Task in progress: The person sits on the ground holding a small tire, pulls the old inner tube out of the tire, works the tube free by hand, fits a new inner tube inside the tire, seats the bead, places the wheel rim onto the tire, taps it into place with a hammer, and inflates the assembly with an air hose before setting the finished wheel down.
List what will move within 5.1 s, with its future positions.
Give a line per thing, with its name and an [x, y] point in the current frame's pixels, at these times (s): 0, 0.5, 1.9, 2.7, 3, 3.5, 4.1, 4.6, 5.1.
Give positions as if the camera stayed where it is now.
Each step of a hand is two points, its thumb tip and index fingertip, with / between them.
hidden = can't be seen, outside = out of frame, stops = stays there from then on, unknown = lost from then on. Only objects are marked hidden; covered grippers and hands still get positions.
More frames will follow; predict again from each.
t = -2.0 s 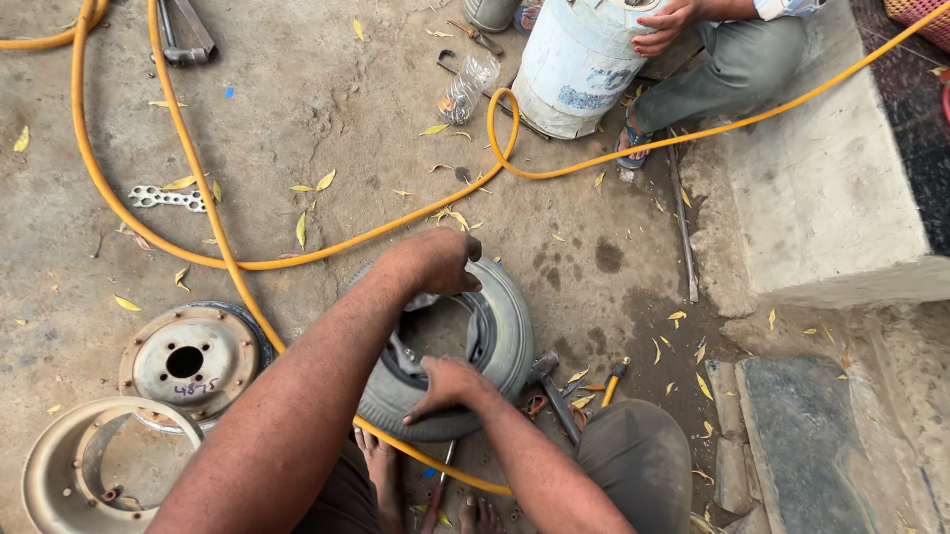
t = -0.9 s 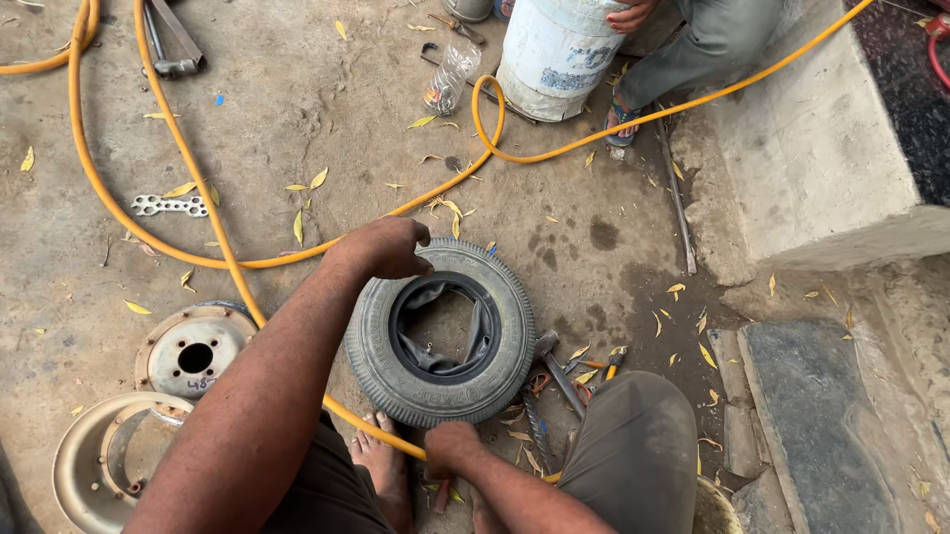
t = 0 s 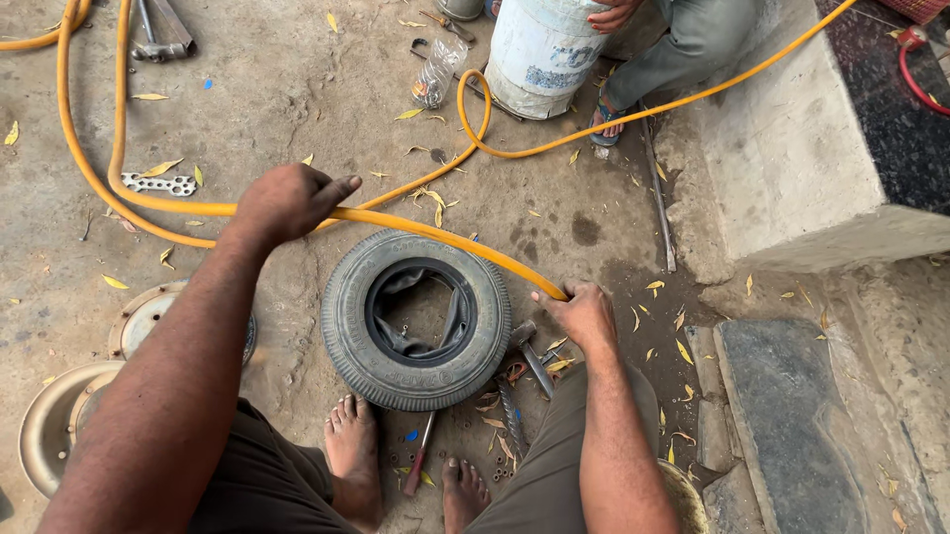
orange air hose: [208, 209] [210, 262] [187, 255] [152, 271] [118, 330] [150, 311] [168, 230] [233, 341] [219, 315]
black rubber inner tube: [411, 344] [411, 344] [450, 347] [445, 376] [439, 384] [440, 389] [433, 382] [440, 370] [442, 368]
left hand: [358, 184]/[331, 209] [370, 278]/[353, 293] [452, 418]/[432, 390] [406, 378]/[408, 378] [403, 393]/[406, 386] [418, 389]/[417, 383] [426, 362]/[435, 359] [438, 362]/[433, 344] [432, 366]/[443, 346]
right hand: [538, 298]/[564, 308] [596, 272]/[600, 256] [567, 268]/[595, 251] [546, 273]/[545, 281] [548, 334]/[551, 307] outside [472, 331]/[464, 342] [443, 352]/[441, 366] [441, 364]/[446, 370]

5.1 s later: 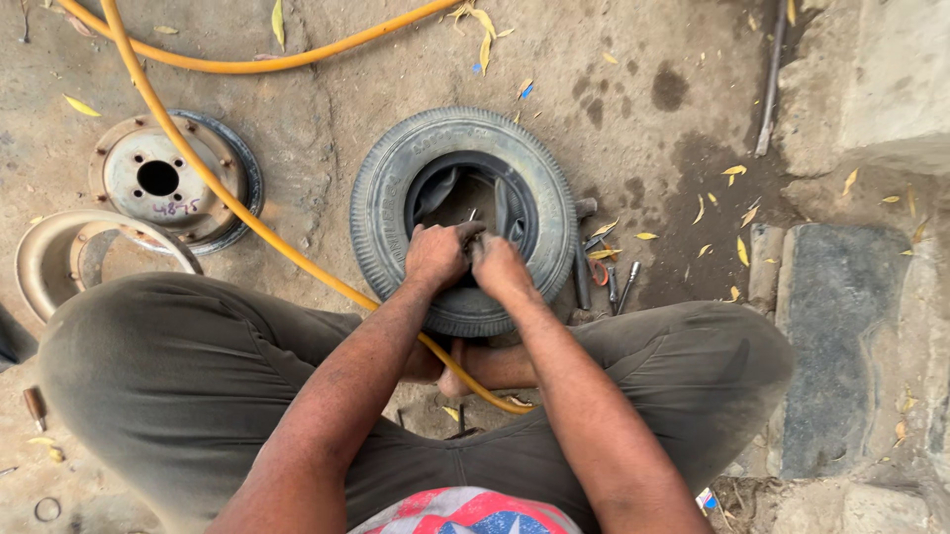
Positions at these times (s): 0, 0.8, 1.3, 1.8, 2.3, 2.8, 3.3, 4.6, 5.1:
orange air hose: [208, 178] [124, 32] [120, 29] [124, 44] [136, 36] [139, 40] [136, 44] [156, 51] [156, 51]
left hand: [465, 250]/[478, 227] [464, 242]/[470, 231] [462, 243]/[466, 235] [458, 247]/[461, 245] [461, 246]/[463, 247] [462, 249]/[462, 246] [464, 246]/[471, 232] [532, 334]/[510, 257] [574, 280]/[520, 232]
right hand: [475, 247]/[479, 252] [473, 245]/[474, 246] [472, 250]/[475, 253] [467, 256]/[470, 259] [477, 253]/[475, 253] [485, 261]/[479, 256] [468, 256]/[468, 254] [656, 233]/[660, 220] [645, 219]/[648, 202]

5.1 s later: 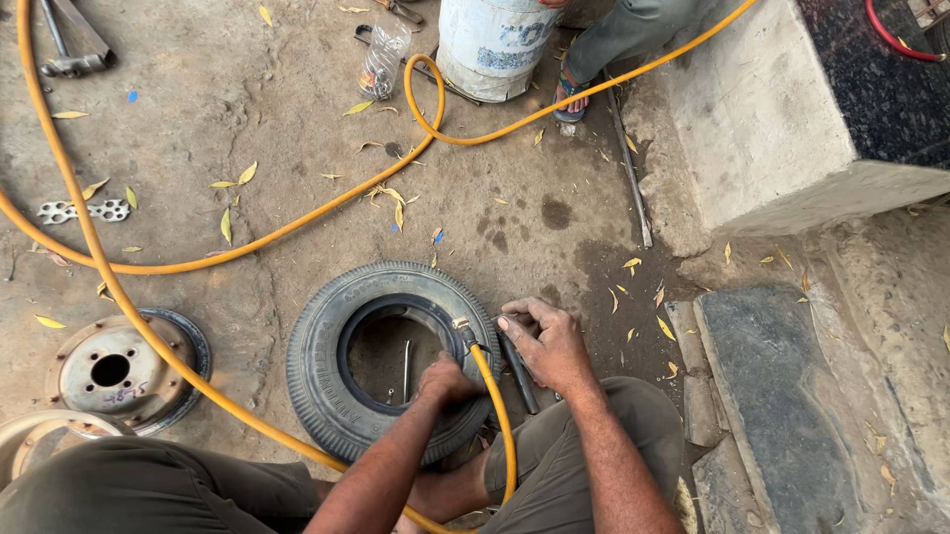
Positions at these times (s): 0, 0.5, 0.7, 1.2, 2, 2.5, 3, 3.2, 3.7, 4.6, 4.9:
small grey tire: [393, 363] [395, 362] [397, 360] [403, 356] [426, 345] [424, 350] [418, 353] stops
cream ring-shaped wheel rim half: [56, 445] [56, 445] [56, 445] [56, 445] [56, 445] [52, 469] [21, 484] outside [443, 351] [430, 371] [432, 376]
left hand: [494, 388]/[443, 355] [443, 426]/[418, 386] [418, 432]/[381, 400] [434, 428]/[395, 405] [382, 366]/[366, 346] [135, 496]/[125, 503] outside outside [418, 455]/[425, 444] [380, 369]/[378, 344] [384, 384]/[373, 362]
right hand: [503, 323]/[506, 309] [496, 339]/[499, 329] [452, 464]/[461, 458] [476, 447]/[481, 442] [462, 411]/[468, 388] [467, 394]/[463, 363] [459, 384]/[457, 351] [457, 376]/[460, 348] [480, 340]/[483, 332] [475, 333]/[478, 318] [466, 349]/[476, 341]

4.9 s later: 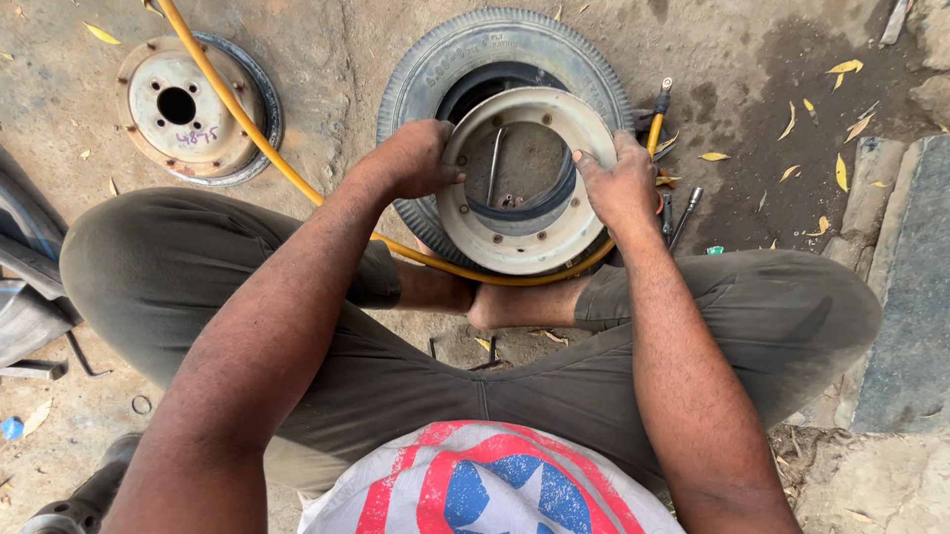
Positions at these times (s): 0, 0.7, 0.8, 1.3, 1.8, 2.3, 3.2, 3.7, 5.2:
small grey tire: [505, 136] [505, 136] [505, 136] [505, 136] [502, 144] [496, 153] [466, 130] [463, 130] [467, 151]
cream ring-shaped wheel rim half: [527, 181] [518, 138] [519, 135] [523, 122] [520, 121] [515, 131] [488, 115] [491, 117] [485, 111]
left hand: [467, 180]/[457, 150] [457, 136]/[443, 118] [456, 128]/[444, 110] [442, 103]/[445, 82] [446, 103]/[455, 76] [430, 99]/[378, 102] [475, 166]/[462, 170] [482, 122]/[467, 114] [453, 33]/outside
right hand: [578, 155]/[594, 146] [592, 148]/[605, 139] [590, 150]/[600, 140] [583, 158]/[597, 146] [564, 164]/[592, 170] [589, 138]/[621, 164] [544, 163]/[569, 189] [541, 173]/[579, 191] [548, 64]/[590, 44]

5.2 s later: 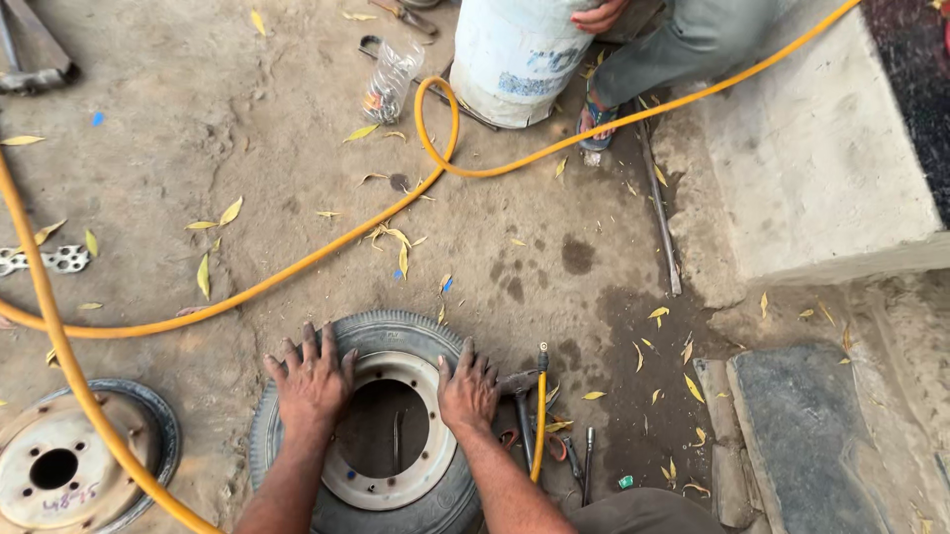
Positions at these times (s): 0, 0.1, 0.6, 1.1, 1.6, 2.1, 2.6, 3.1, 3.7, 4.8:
small grey tire: [378, 427] [377, 422] [376, 436] [377, 436] [350, 367] [344, 367] [345, 367] [351, 380] [356, 374] [357, 368]
cream ring-shaped wheel rim half: [386, 429] [383, 425] [386, 423] [382, 424] [355, 358] [350, 355] [351, 355] [358, 379] [363, 374] [365, 365]
metal hammer: [521, 406] [521, 406] [521, 406] [521, 406] [521, 406] [521, 406] [521, 406] [517, 413] [506, 340] [457, 291]
red-handled screwdriver: hidden hidden hidden hidden [389, 525] [389, 525] outside outside outside hidden
left hand: [354, 352]/[323, 321] [353, 352]/[322, 323] [368, 414]/[346, 368] [261, 427]/[248, 475] [353, 375]/[328, 359] [408, 417]/[383, 378] [421, 452]/[385, 380] [419, 441]/[385, 422] [417, 428]/[385, 416] [419, 414]/[385, 403]
right hand: [441, 359]/[473, 337] [439, 358]/[471, 337] [464, 395]/[502, 387] [495, 429]/[481, 451] [466, 391]/[477, 393] [392, 482]/[418, 472] [365, 532]/[385, 509] [511, 430]/[546, 423] [510, 345]/[497, 364] [448, 352]/[462, 364]

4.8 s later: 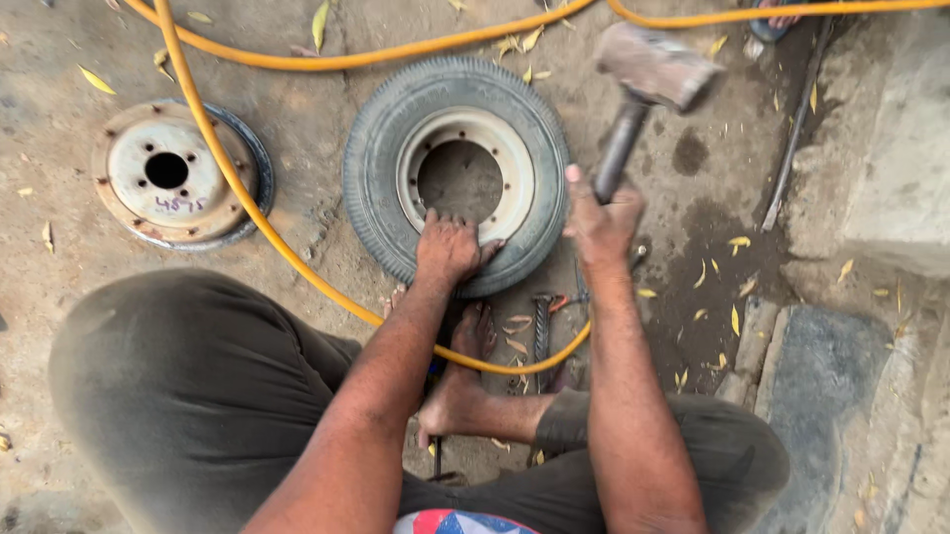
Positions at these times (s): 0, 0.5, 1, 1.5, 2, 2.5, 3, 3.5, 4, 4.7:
small grey tire: [457, 177] [455, 179] [463, 203] [463, 203] [463, 203] [461, 180] [528, 236] [524, 255] [537, 263] [544, 270]
cream ring-shaped wheel rim half: [465, 177] [462, 179] [468, 196] [468, 196] [468, 196] [468, 174] [531, 187] [498, 207] [521, 198] hidden
metal hammer: [635, 107] [646, 187] [489, 287] [461, 281] [547, 329] [611, 388] stops
left hand: [504, 240]/[467, 222] [496, 230]/[479, 212] [495, 138]/[477, 110] [417, 95]/[391, 73] [475, 233]/[465, 206] [442, 255]/[469, 222] [562, 282]/[554, 194] [530, 292]/[492, 220] [549, 240]/[528, 219] [526, 199]/[532, 190]
right hand: [569, 183]/[577, 201] [582, 250]/[592, 265] [464, 308]/[476, 317] [446, 308]/[460, 319] [512, 295]/[506, 316] [501, 334]/[508, 337] [576, 282]/[554, 281] [570, 255]/[525, 224] [583, 255]/[546, 221] [586, 251]/[548, 224]

